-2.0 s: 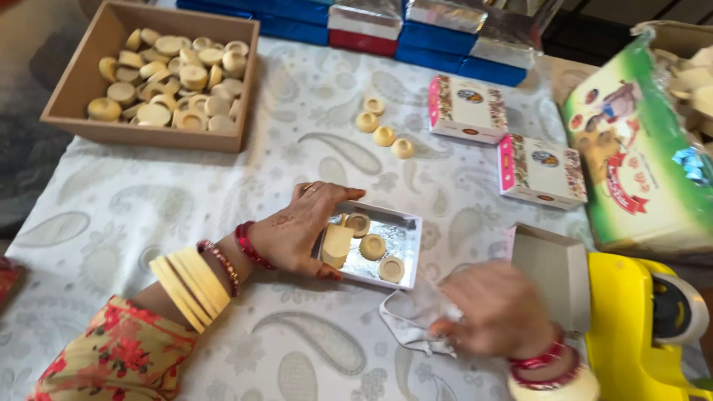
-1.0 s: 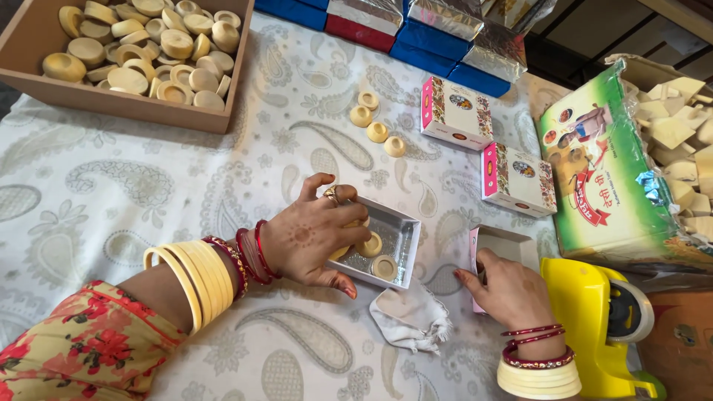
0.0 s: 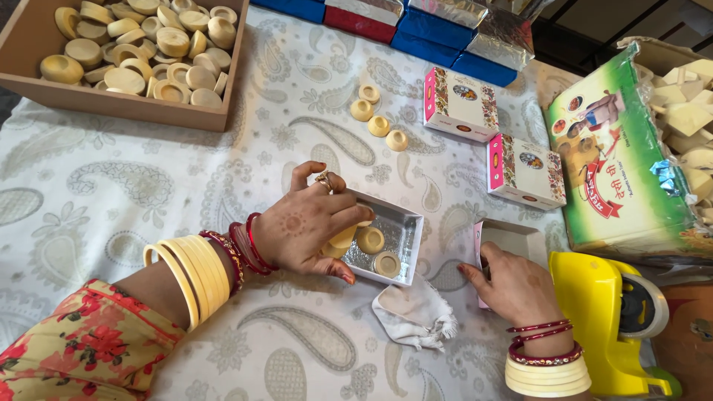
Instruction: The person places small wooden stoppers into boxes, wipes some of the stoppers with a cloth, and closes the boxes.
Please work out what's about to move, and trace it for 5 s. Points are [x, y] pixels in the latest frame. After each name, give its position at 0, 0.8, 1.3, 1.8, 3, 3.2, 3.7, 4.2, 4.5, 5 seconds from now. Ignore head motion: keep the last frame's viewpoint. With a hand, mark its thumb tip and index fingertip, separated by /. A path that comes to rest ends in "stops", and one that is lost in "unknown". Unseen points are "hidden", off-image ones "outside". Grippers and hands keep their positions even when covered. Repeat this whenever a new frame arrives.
white foil-lined box base: [377, 238] [375, 237] [371, 221] [339, 170] [329, 147] stops
pink and white printed box lid: [510, 252] [502, 233] [569, 186] [500, 208] [376, 255] [370, 249] [326, 240] [251, 206] stops
left hand: [353, 283]/[367, 211] [342, 267]/[363, 174] [346, 263]/[365, 173] [319, 207]/[318, 116] [373, 306]/[375, 286] [375, 307]/[365, 281] [306, 289]/[316, 222] [402, 292]/[395, 236] [395, 236]/[372, 193] [391, 217]/[373, 184]
right hand: [464, 266]/[485, 259] [472, 261]/[491, 258] [560, 254]/[564, 239] [486, 234]/[489, 225] [409, 302]/[412, 285] [452, 273]/[454, 267] [510, 240]/[511, 237] outside [667, 164]/[690, 166] [677, 171]/outside

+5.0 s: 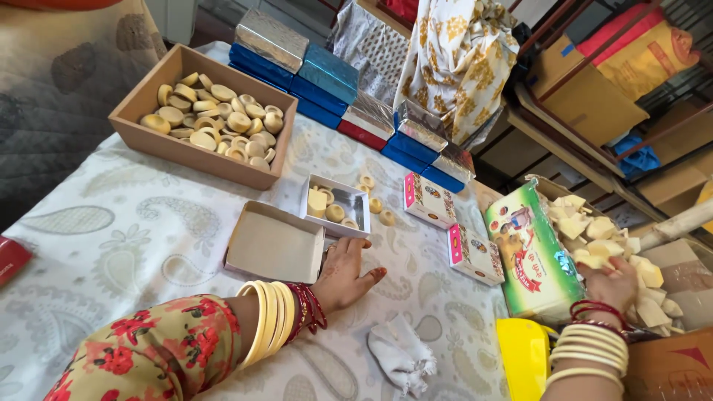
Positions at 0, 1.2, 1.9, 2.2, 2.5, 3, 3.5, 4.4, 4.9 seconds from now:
white wiping cloth: [401, 353] [405, 316] [388, 285] [389, 287] [397, 282] [397, 292] [389, 284] [386, 296] [390, 283]
square wooden stopper with peg: [594, 260] [381, 290] [372, 291] [374, 286] stops
left hand: [381, 271]/[367, 242] [372, 307]/[384, 277] [367, 304]/[379, 263] [371, 301]/[380, 265] [378, 298]/[379, 265] [381, 284]/[375, 262] [369, 300]/[380, 268] [369, 302]/[376, 276] [369, 301]/[372, 265]
right hand: [579, 267]/[610, 259] [420, 324]/[406, 308] [385, 303]/[384, 267] [389, 306]/[391, 274] [392, 302]/[393, 262] [404, 291]/[398, 268] [398, 297]/[389, 286] [394, 303]/[387, 289] [392, 299]/[384, 263]

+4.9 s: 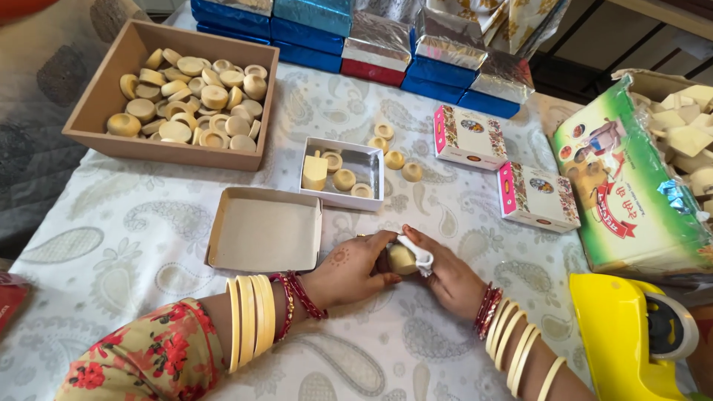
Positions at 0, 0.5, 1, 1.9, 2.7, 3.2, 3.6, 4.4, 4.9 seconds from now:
white wiping cloth: [419, 255] [424, 264] [426, 261] [421, 269] [431, 251] [419, 265] [395, 272] [407, 267] [417, 253]
square wooden stopper with peg: [401, 258] [397, 254] [403, 258] [403, 269] [396, 252] [392, 255] [390, 256] [386, 259] [392, 255]
left hand: [395, 280]/[395, 239] [401, 272]/[403, 236] [399, 279]/[398, 243] [400, 288]/[407, 253] [405, 264]/[397, 237] [394, 273]/[395, 237] [386, 274]/[392, 236] [381, 275]/[392, 244] [392, 264]/[391, 237]
right hand: [425, 271]/[408, 235] [437, 267]/[426, 237] [429, 267]/[429, 253] [420, 276]/[422, 262] [439, 261]/[430, 242] [436, 269]/[420, 250] [410, 279]/[390, 263] [421, 272]/[404, 261] [417, 270]/[422, 244]

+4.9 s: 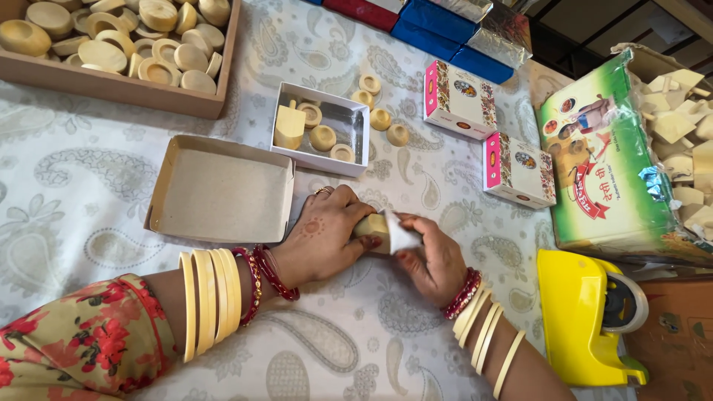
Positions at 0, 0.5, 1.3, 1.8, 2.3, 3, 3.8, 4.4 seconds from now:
white wiping cloth: [401, 232] [414, 250] [411, 252] [414, 250] [406, 266] [407, 267] [413, 259] [407, 265]
square wooden stopper with peg: [373, 233] [386, 232] [393, 235] [390, 232] [383, 243] stops
left hand: [373, 243]/[374, 212] [383, 252]/[394, 216] [375, 252]/[388, 240] [387, 263]/[394, 225] [383, 252]/[388, 230] [383, 250]/[386, 223] [383, 262]/[389, 228] [381, 264]/[386, 242]
right hand: [399, 250]/[407, 222] [403, 253]/[414, 239] [406, 263]/[416, 251] [408, 260]/[420, 250] [394, 270]/[415, 264] [396, 270]/[417, 264] [405, 264]/[420, 254] [398, 265]/[414, 260]

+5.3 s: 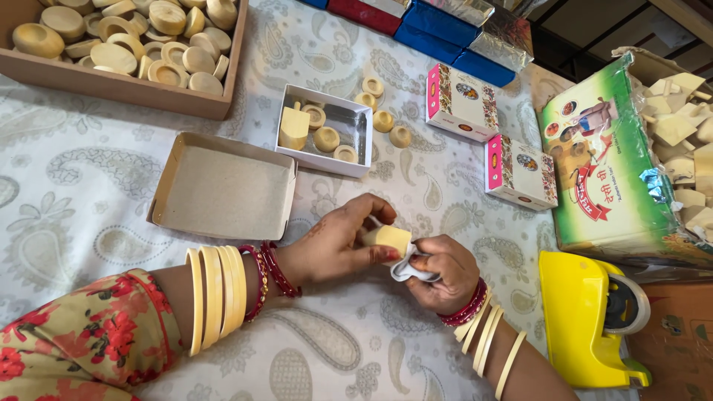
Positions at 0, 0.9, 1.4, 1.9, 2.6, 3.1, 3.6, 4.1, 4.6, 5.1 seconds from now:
pink and white printed box lid: [224, 187] [224, 187] [224, 187] [224, 187] [224, 187] [224, 187] [224, 187] [224, 187] [180, 301] [173, 310]
white wiping cloth: [411, 267] [420, 262] [411, 266] [438, 234] [413, 245] [384, 241] [382, 243] [381, 241] [380, 241] [414, 220]
square wooden stopper with peg: [389, 241] [394, 245] [388, 245] [388, 227] [384, 217] [324, 134] [337, 132] [347, 131] [341, 126] [341, 126]
left hand: [392, 254]/[390, 221] [390, 266]/[398, 239] [392, 267]/[397, 228] [383, 245]/[392, 207] [384, 239]/[380, 201] [333, 153]/[360, 138] [362, 133]/[376, 124] [357, 125]/[376, 114] [306, 239]/[289, 203] [260, 284]/[281, 273]
right hand: [402, 272]/[421, 265] [407, 264]/[424, 256] [400, 267]/[417, 261] [441, 246]/[448, 234] [417, 246]/[418, 238] [400, 256]/[388, 242] [400, 253]/[389, 239] [397, 251]/[386, 236] [395, 254]/[385, 238] [421, 230]/[417, 212]

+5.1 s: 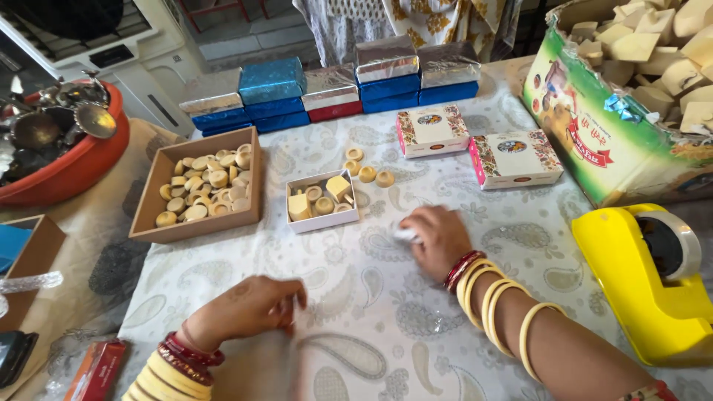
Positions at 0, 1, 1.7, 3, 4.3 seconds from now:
white foil-lined box base: [322, 200] [319, 200] [363, 254] [377, 274] [375, 273]
pink and white printed box lid: [256, 362] [409, 184] [402, 231] [390, 254] [385, 255]
white wiping cloth: [407, 234] hidden hidden [448, 213] [448, 213]
left hand: [286, 318]/[301, 307] [328, 225]/[279, 175] [347, 288]/[332, 204] [353, 305]/[355, 233] [349, 288]/[355, 235]
right hand: [418, 240]/[405, 227] [436, 198]/[429, 185] [421, 216]/[414, 209] [390, 300]/[374, 259] [400, 298]/[385, 275]

